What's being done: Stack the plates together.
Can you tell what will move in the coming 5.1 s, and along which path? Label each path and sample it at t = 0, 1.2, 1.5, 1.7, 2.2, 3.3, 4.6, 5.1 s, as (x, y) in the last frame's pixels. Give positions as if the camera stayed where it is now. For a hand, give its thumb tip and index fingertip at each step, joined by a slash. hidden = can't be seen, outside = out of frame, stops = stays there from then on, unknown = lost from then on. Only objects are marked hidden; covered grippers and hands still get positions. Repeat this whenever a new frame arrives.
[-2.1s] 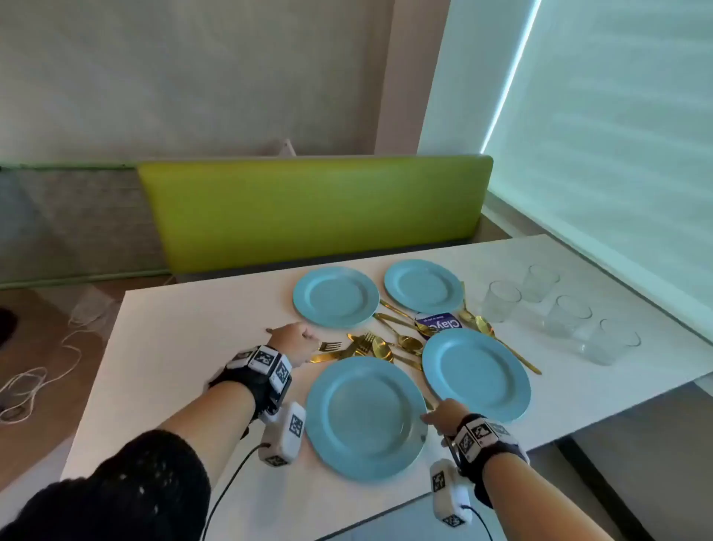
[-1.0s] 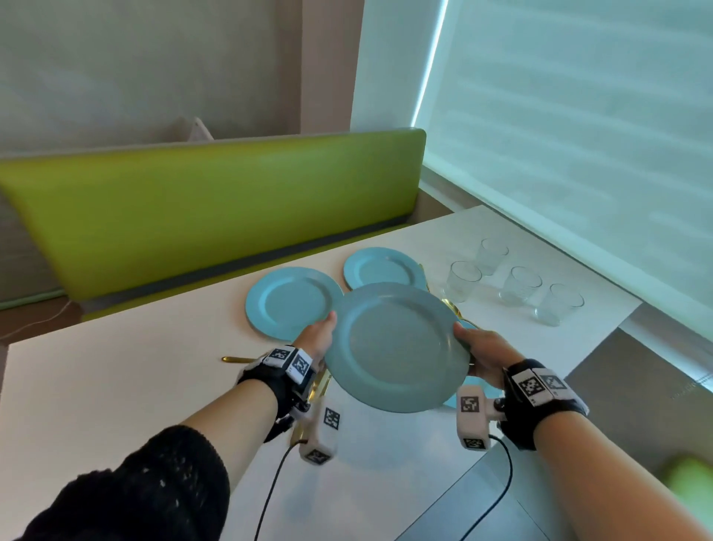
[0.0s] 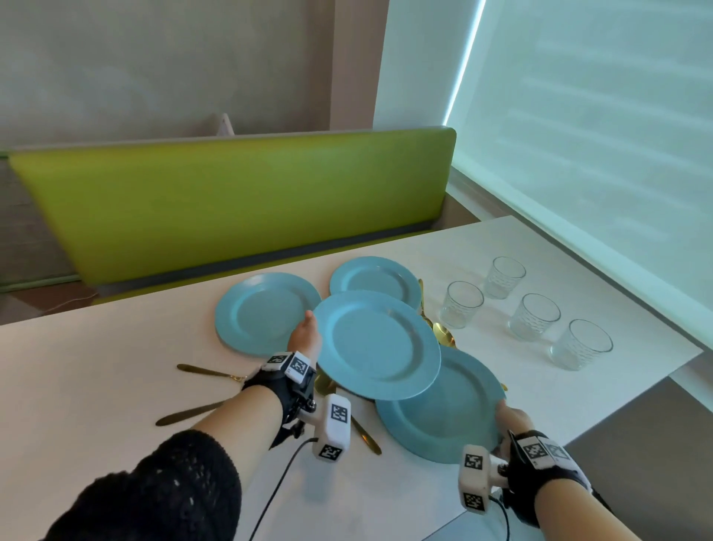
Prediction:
light blue plate: (375, 345) (347, 350) (328, 360) (321, 365) (320, 309) (302, 284) (284, 297) (194, 348)
light blue plate: (442, 407) (324, 349) (300, 353) (288, 354) (288, 300) hidden hidden hidden
light blue plate: (266, 313) (266, 313) (266, 313) (268, 307) (248, 289) (303, 289) hidden hidden
light blue plate: (375, 282) (375, 282) (375, 282) (375, 282) (375, 282) (375, 282) (319, 297) hidden
left hand: (305, 310)/(310, 322) (275, 320)/(267, 329) (225, 329)/(214, 331) (234, 320)/(232, 331) (212, 284)/(218, 294) (240, 272)/(249, 281) (206, 280)/(218, 286) (124, 325)/(133, 330)
right hand: (495, 399)/(492, 414) (403, 327)/(393, 344) (387, 335)/(377, 351) (376, 336)/(366, 350) (375, 286)/(370, 300) (392, 307)/(409, 311) (349, 276)/(342, 291) (268, 326)/(263, 345)

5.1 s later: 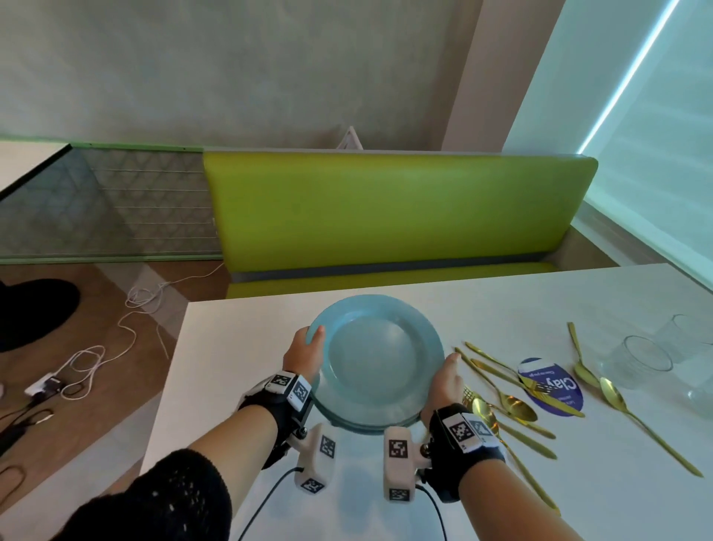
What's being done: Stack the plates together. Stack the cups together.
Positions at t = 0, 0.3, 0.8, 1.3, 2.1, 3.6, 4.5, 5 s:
light blue plate: (374, 360) (315, 382) (278, 396) (265, 369) (255, 349) hidden hidden hidden
left hand: (320, 328)/(317, 331) (260, 350)/(268, 366) (229, 371)/(223, 385) (214, 350)/(212, 362) (212, 316)/(204, 337) (565, 333)/(559, 330) (658, 383)/(616, 346) (645, 375)/(604, 342)
right hand: (453, 354)/(432, 369) (383, 366)/(368, 380) (328, 396)/(319, 405) (303, 364)/(313, 362) (293, 344)/(322, 338) (611, 376)/(650, 365) (634, 376)/(628, 353) (699, 411)/outside

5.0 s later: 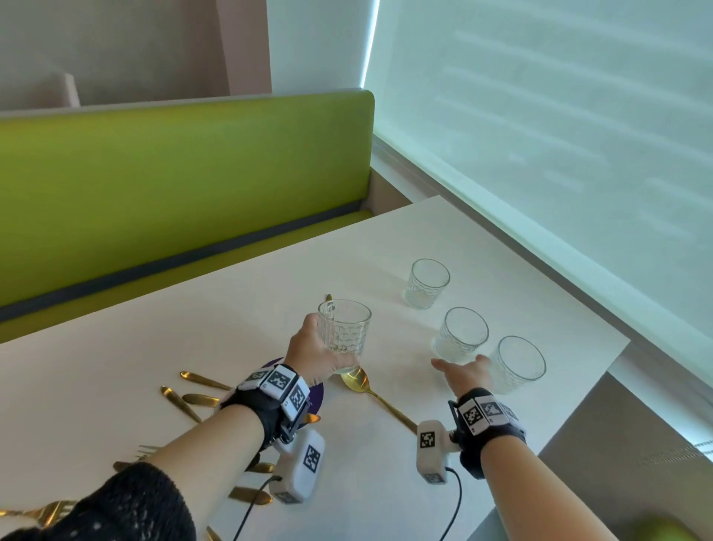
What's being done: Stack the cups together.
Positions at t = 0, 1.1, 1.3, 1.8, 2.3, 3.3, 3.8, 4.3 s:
clear drinking glass: (343, 334) (179, 424) (23, 518) outside outside outside outside outside
clear drinking glass: (460, 335) (330, 366) (182, 446) outside outside outside outside outside
left hand: (359, 356)/(329, 323) (203, 454)/(172, 403) outside/(19, 490) outside outside outside outside outside
right hand: (434, 361)/(477, 358) (309, 379)/(354, 352) (165, 464)/(235, 408) outside outside outside outside outside

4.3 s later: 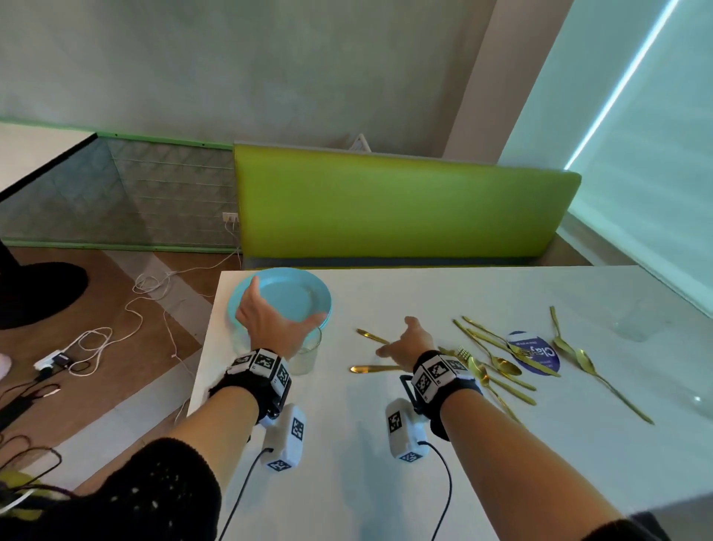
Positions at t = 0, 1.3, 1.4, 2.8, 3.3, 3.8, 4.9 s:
clear drinking glass: (700, 399) outside outside (693, 363) (617, 345) (427, 375) (306, 385)
clear drinking glass: (643, 319) (643, 319) (643, 319) (626, 318) (531, 318) (354, 371) (251, 388)
left hand: (324, 316)/(257, 280) (622, 332)/(604, 319) (628, 333)/(606, 319) (639, 335)/(615, 311) (550, 344)/(522, 309) (372, 399)/(346, 359) (270, 413)/(242, 379)
right hand: (379, 349)/(408, 319) (709, 399)/outside (708, 396)/outside (670, 358)/(705, 369) (594, 342)/(632, 345) (404, 391)/(438, 369) (289, 412)/(321, 373)

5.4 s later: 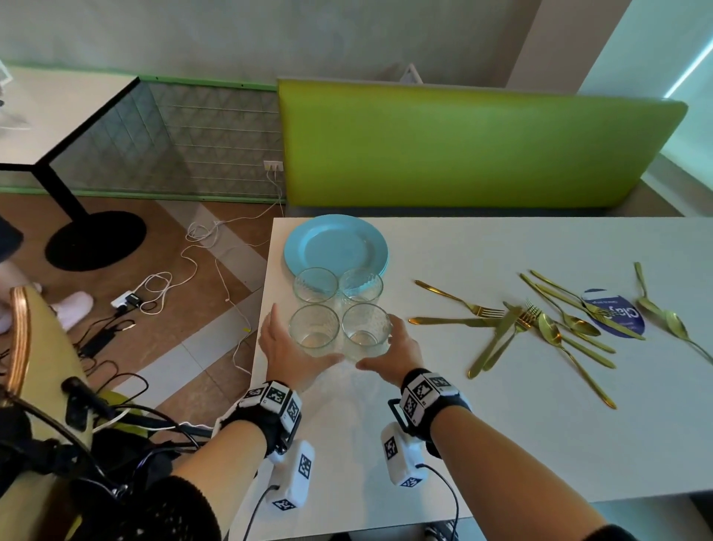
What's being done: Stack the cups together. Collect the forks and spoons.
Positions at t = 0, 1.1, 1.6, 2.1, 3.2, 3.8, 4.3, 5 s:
gold fork: (459, 300) (459, 300) (467, 287) (492, 271) (529, 290) (499, 283) (508, 271) (527, 275)
gold fork: (510, 340) (510, 340) (510, 340) (510, 346) (525, 302) (495, 290) (504, 279) (522, 281)
gold fork: (572, 341) (572, 341) (572, 341) (572, 341) (572, 341) (549, 318) (552, 262) (528, 276)
left hand: (345, 355)/(276, 306) (461, 297)/(463, 294) (458, 282)/(458, 282) (486, 274)/(482, 277) (533, 295)/(538, 305) (495, 286)/(507, 292) (504, 269)/(514, 278) (521, 282)/(535, 283)
right hand: (357, 363)/(387, 317) (564, 324)/(564, 327) (509, 332)/(520, 353) (510, 344)/(514, 357) (526, 312)/(535, 316) (565, 315)/(560, 316) (546, 262)/(551, 266) (532, 276)/(533, 280)

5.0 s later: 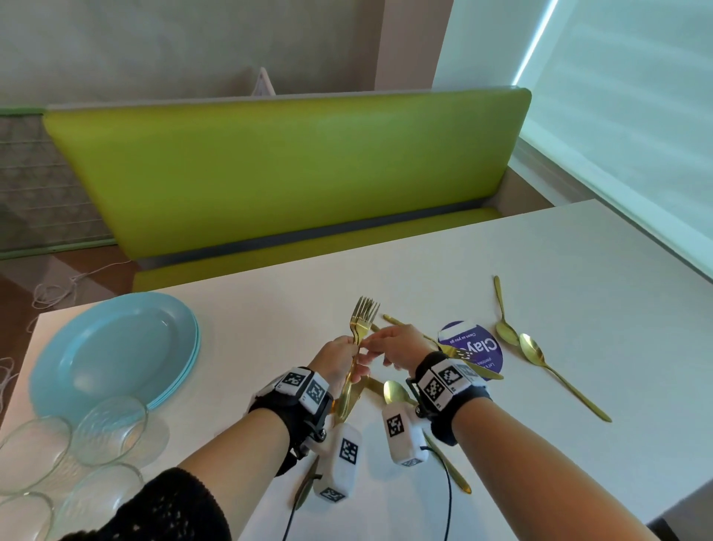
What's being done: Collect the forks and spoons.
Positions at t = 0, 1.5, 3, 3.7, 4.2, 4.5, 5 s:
gold fork: (354, 346) (361, 389) (364, 382) (354, 368) (330, 358) (336, 352) (389, 361)
gold fork: (354, 350) (362, 392) (365, 386) (356, 371) (332, 360) (336, 355) (390, 364)
gold fork: (359, 344) (393, 417) (389, 491) (372, 422) (343, 371) (354, 360) (451, 384)
gold fork: (429, 339) (372, 368) (368, 384) (358, 370) (334, 360) (338, 355) (391, 363)
gold spoon: (429, 440) (429, 440) (402, 384) (362, 369) (336, 356) (341, 349) (396, 363)
gold spoon: (404, 363) (404, 363) (404, 363) (404, 363) (400, 347) (400, 358) (404, 372)
left hand: (354, 351)/(368, 350) (381, 380)/(387, 378) (374, 375)/(377, 381) (366, 361)/(369, 370) (339, 350)/(346, 358) (346, 345)/(350, 348) (398, 385)/(399, 374)
right hand: (365, 341)/(365, 348) (368, 351)/(369, 352) (393, 377)/(401, 387) (362, 372)/(364, 378) (409, 350)/(414, 348) (412, 354)/(413, 351) (405, 357)/(403, 357)

